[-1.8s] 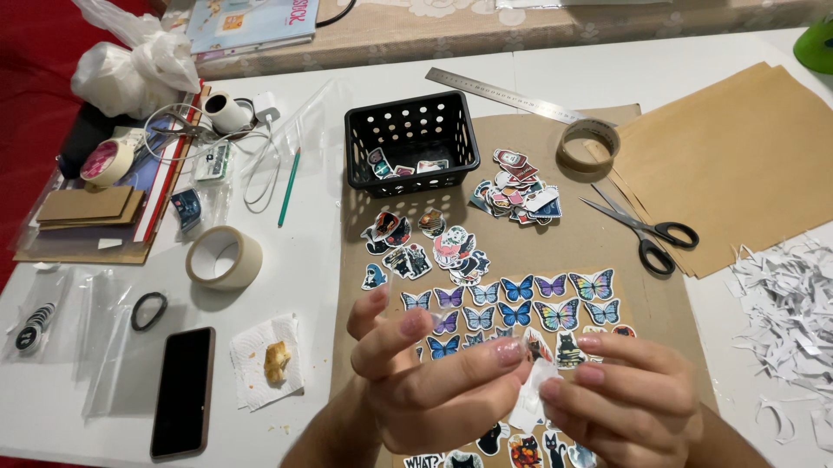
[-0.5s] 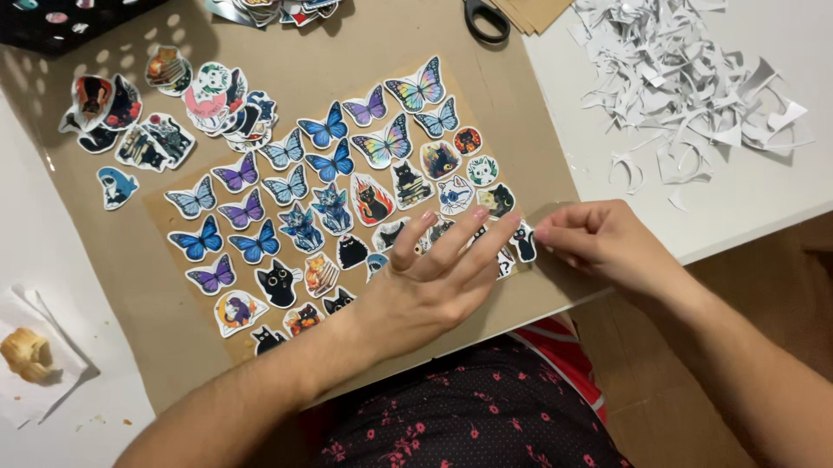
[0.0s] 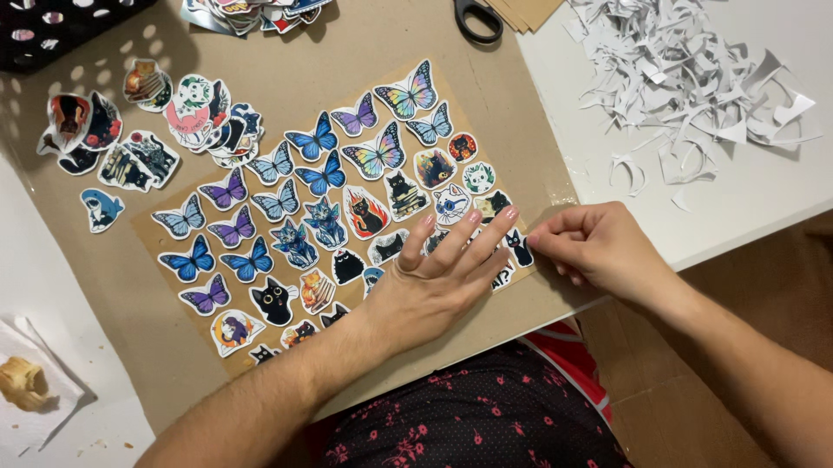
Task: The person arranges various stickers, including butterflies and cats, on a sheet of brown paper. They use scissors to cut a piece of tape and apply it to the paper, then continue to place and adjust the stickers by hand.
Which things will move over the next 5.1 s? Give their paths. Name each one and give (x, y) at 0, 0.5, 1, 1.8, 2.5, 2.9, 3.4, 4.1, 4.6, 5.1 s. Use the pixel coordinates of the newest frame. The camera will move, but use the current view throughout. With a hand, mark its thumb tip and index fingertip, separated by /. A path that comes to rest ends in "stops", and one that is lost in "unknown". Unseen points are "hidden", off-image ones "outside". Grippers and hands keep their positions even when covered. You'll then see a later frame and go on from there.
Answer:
pink and white sticker: (191, 126) (191, 126) (191, 126) (191, 126) (191, 126) (191, 126) (191, 126) (204, 125) (186, 63) (189, 70)
round white and green cat sticker: (195, 95) (195, 95) (195, 95) (195, 95) (195, 95) (195, 95) (195, 95) (195, 94) (197, 67) (200, 37)
left hand: (478, 272)/(506, 249) (492, 273)/(511, 244) (490, 281)/(510, 238) (135, 351)/(4, 261) (356, 310)/(278, 244) (338, 326)/(262, 253) (39, 439)/outside (68, 221)/(32, 185) (73, 221)/(48, 193) (80, 223)/(53, 196)
right hand: (529, 237)/(532, 251) (526, 241)/(533, 252) (529, 275)/(525, 247) (472, 337)/(468, 249) (373, 320)/(352, 215) (369, 321)/(347, 210) (347, 232)/(329, 182) (202, 106)/(196, 73) (201, 107)/(217, 67) (225, 211)/(191, 154)

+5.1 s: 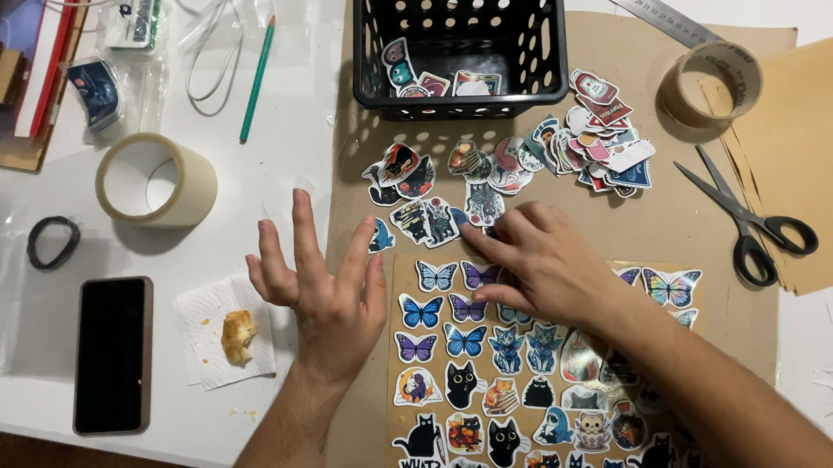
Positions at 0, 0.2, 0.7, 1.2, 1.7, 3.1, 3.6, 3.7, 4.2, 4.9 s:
small round orange-red sticker with black cat: hidden hidden (502, 232) (513, 241) (593, 247) (551, 434) outside outside hidden hidden
left hand: (378, 248)/(377, 223) (373, 248)/(373, 221) (376, 251)/(372, 225) (370, 252)/(353, 218) (381, 246)/(344, 211) (387, 247)/(355, 204) (539, 443)/(527, 420) (530, 395)/(513, 405) (503, 318)/(497, 338) (531, 371)/(577, 339)
right hand: (481, 296)/(466, 229) (518, 290)/(503, 229) (537, 287)/(519, 228) (506, 257)/(527, 237) (585, 242)/(588, 229) (558, 388)/(563, 370) (546, 461)/(536, 447) (543, 460)/(542, 449) (510, 460)/(527, 417) (529, 442)/(544, 448)

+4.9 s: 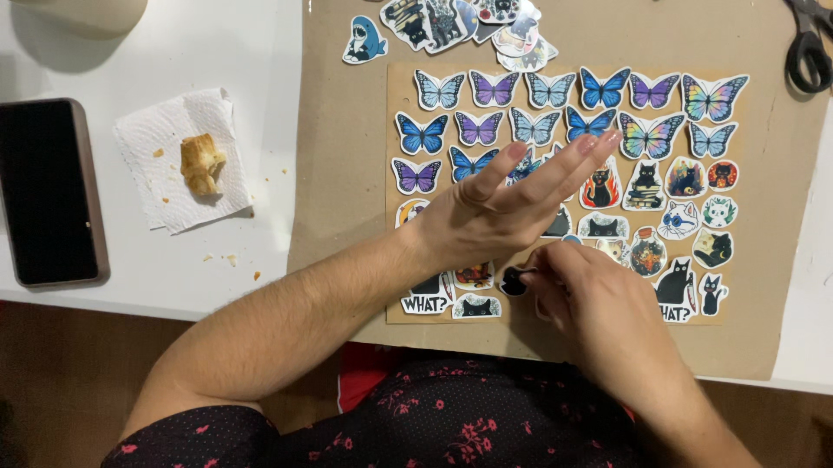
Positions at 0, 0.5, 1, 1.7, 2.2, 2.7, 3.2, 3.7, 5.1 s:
small round orange-red sticker with black cat: hidden hidden hidden hidden (594, 226) (565, 247) (539, 256) stops
left hand: (542, 187)/(597, 145) (539, 168)/(566, 143) (545, 170)/(574, 139) (524, 114)/(529, 130) (493, 109)/(495, 147) (564, 247)/(540, 254) (550, 201)/(556, 161) (542, 192)/(554, 121) outside/(462, 296)
right hand: (532, 279)/(547, 284) (527, 284)/(541, 288) (524, 285)/(531, 285) (499, 326)/(505, 293) (597, 226)/(603, 215) (571, 257)/(579, 251) (547, 259)/(542, 247) (600, 228)/(617, 232) (537, 356)/(526, 311)

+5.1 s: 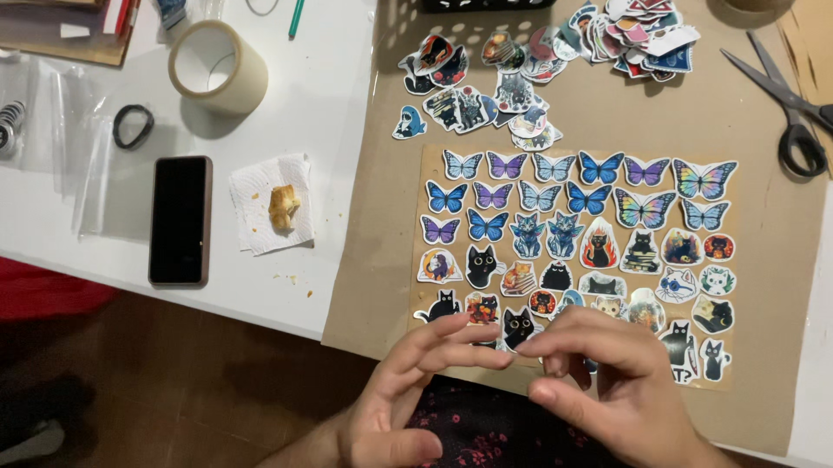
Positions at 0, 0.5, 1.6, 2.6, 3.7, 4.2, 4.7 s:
small piece of clear tape: (513, 351) (512, 404) (542, 461) (531, 431) (530, 398) (523, 387) (528, 393)
left hand: (436, 447)/(464, 320) outside/(473, 362) outside/(499, 410) outside/(486, 386) (507, 406)/(525, 420) (520, 438)/(524, 425) (524, 435)/(528, 414)
right hand: (527, 381)/(521, 343) (517, 412)/(521, 403) (547, 464)/(551, 454) (542, 439)/(547, 445) (537, 398)/(549, 411) (538, 389)/(521, 385) (536, 388)/(531, 393)

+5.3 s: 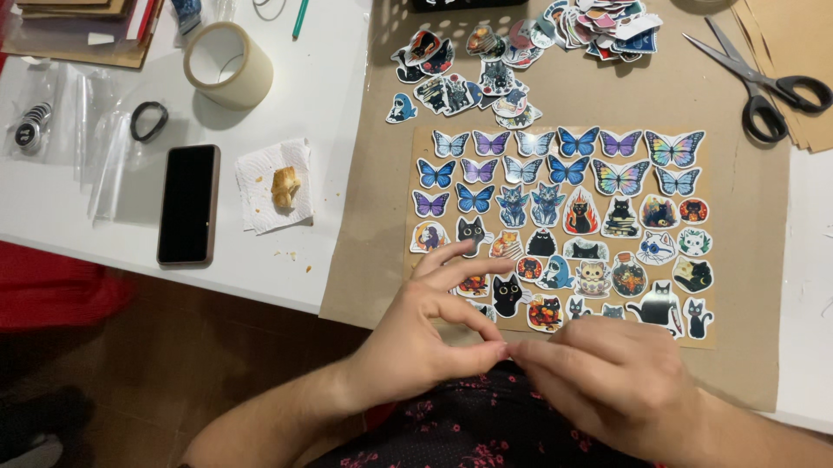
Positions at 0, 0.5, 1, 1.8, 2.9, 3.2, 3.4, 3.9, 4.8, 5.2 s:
small round orange-red sticker with black cat: (530, 269) (530, 269) (530, 269) (536, 269) (536, 276) (539, 277) (541, 272) (521, 334) (523, 351) (531, 352)
small piece of clear tape: (506, 348) (512, 364) (540, 355) hidden hidden hidden hidden hidden hidden hidden
left hand: (505, 348)/(504, 349) (508, 374)/(510, 360) (506, 374)/(509, 320) (456, 302)/(457, 305) (456, 306)/(458, 306) (455, 304)/(458, 308) (458, 307)/(462, 306) (513, 331)/(513, 340) (517, 352)/(518, 354) (510, 348)/(513, 347)
right hand: (530, 366)/(520, 346) (551, 394)/(527, 367) (560, 364)/(546, 344) (533, 279)/(542, 223) (540, 285)/(538, 215) (547, 286)/(533, 220) (535, 280)/(548, 220) (549, 381)/(554, 361) (555, 369)/(536, 356) (570, 352)/(553, 348)

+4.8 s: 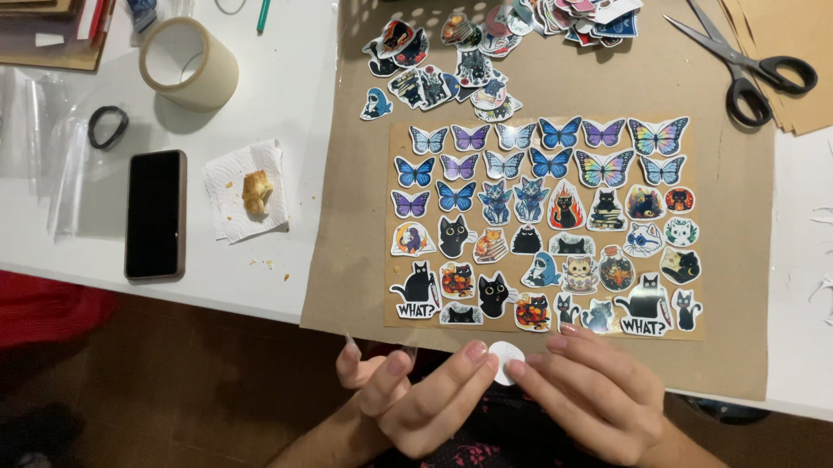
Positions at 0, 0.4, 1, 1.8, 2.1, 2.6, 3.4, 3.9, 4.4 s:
small round orange-red sticker with black cat: (505, 363) (513, 361) (517, 270) (514, 268) (514, 266) (518, 268) stops
left hand: (499, 363)/(500, 365) (493, 356)/(496, 356) (501, 317)/(498, 301) (500, 316)/(499, 290) (500, 318)/(498, 292) (501, 314)/(497, 266) (505, 311)/(485, 236) (433, 326)/(357, 244) (396, 326)/(306, 256)
right hand: (540, 377)/(519, 365) (554, 360)/(537, 355) (523, 264)/(524, 233) (522, 262)/(531, 233) (518, 281)/(523, 263) (508, 303)/(509, 270) (543, 276)/(599, 187) (593, 223)/(642, 164) (594, 183)/(644, 121)

